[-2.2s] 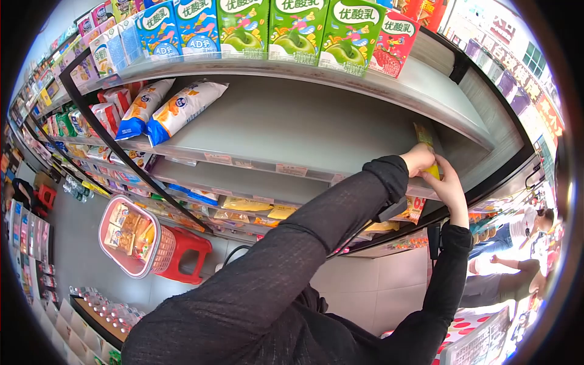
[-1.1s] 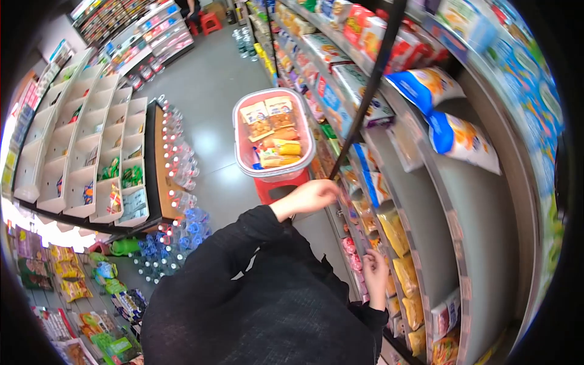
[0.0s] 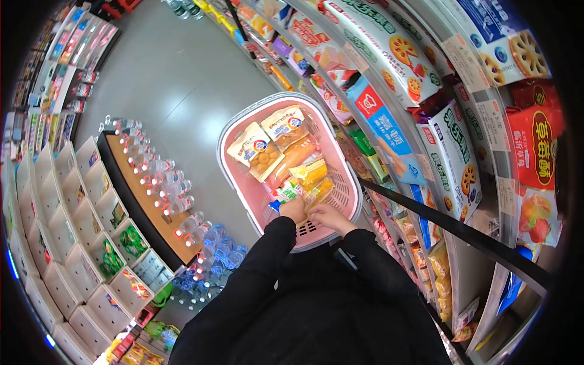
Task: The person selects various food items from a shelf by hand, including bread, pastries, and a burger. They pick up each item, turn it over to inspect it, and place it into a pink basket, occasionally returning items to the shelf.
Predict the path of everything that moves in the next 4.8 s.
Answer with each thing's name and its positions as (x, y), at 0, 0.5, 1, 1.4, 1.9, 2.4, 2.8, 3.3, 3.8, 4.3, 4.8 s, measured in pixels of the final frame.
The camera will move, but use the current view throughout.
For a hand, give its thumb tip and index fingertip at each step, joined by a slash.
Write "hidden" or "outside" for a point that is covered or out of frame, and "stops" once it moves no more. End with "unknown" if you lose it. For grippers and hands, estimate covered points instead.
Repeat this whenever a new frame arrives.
long yellow bread stick pack: (316, 194) (311, 202) (347, 258) (423, 329) (486, 335) stops
left hand: (306, 213)/(298, 203) (299, 232)/(290, 218) (330, 290)/(332, 262) (404, 356)/(417, 342) (490, 346)/(488, 344) (491, 342)/(492, 341) (485, 345)/(487, 341) (476, 358)/(481, 356) (381, 314)/(383, 305) (285, 203)/(286, 200) (313, 221)/(300, 207)
right hand: (310, 215)/(307, 214) (309, 229)/(308, 227) (347, 289)/(345, 261) (412, 347)/(421, 328) (472, 364)/(484, 360) (478, 354)/(485, 353) (474, 355)/(480, 352) (475, 355)/(479, 354) (401, 311)/(400, 306) (341, 252)/(338, 246) (327, 235)/(322, 230)

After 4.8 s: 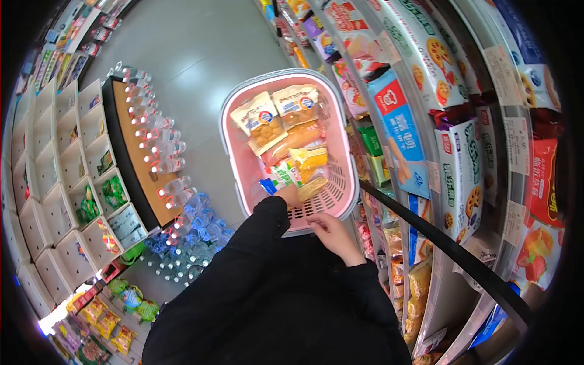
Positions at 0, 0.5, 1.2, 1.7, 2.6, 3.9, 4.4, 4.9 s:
long yellow bread stick pack: (308, 190) (304, 203) (320, 294) (357, 315) outside outside outside outside
left hand: (301, 208)/(291, 192) (304, 205)/(294, 204) (310, 295)/(317, 279) (349, 351)/(366, 338) outside outside outside outside
right hand: (314, 225)/(310, 218) (327, 257)/(325, 250) (331, 294)/(322, 278) (349, 306)/(339, 293) outside outside outside outside

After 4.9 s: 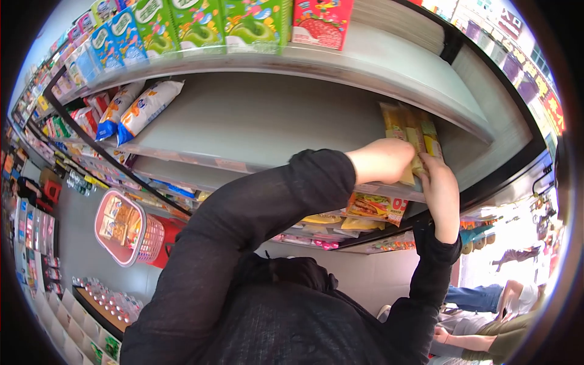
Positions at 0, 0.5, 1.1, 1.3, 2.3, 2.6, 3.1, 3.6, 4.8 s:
yellow cake roll pack: (140, 224) (140, 224) (140, 224) (140, 224) (140, 224) (140, 224) (140, 225) (106, 222) (273, 191)
left hand: (395, 169)/(398, 164) (398, 165)/(399, 156) (408, 183)/(410, 169) (408, 192)/(409, 176) (131, 224)/(134, 220) (127, 236)/(130, 237) (138, 232)/(139, 235) (97, 234)/(101, 234) (228, 198)/(233, 196)
right hand: (426, 175)/(425, 155) (433, 161)/(432, 149) (430, 164)/(431, 155) (430, 169)/(432, 159) (167, 226)/(159, 219) (136, 217)/(131, 212) (142, 214)/(141, 211) (139, 218)/(136, 211) (321, 194)/(310, 186)

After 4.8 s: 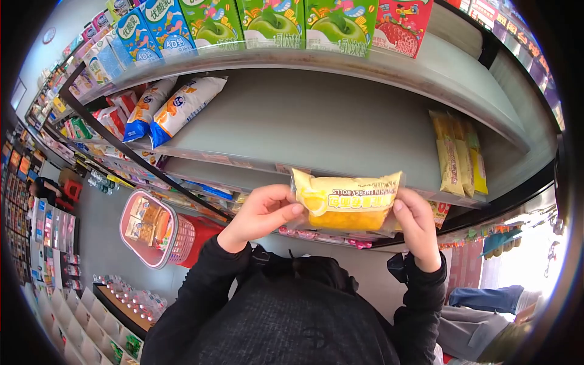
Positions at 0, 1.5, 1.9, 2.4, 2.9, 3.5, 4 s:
yellow cake roll pack: (346, 201) (360, 145) (399, 147) (404, 162) stops
left hand: (299, 209)/(304, 207) (312, 137)/(350, 137) (363, 140)/(365, 113) (368, 149)/(377, 119) (370, 149)/(378, 119) (355, 148)/(360, 131) (272, 250)/(279, 239)
right hand: (395, 204)/(383, 196) (411, 156)/(405, 165) (439, 151)/(439, 153) (439, 167)/(440, 167) (440, 167)/(442, 167) (439, 178)/(441, 164) (309, 250)/(308, 239)

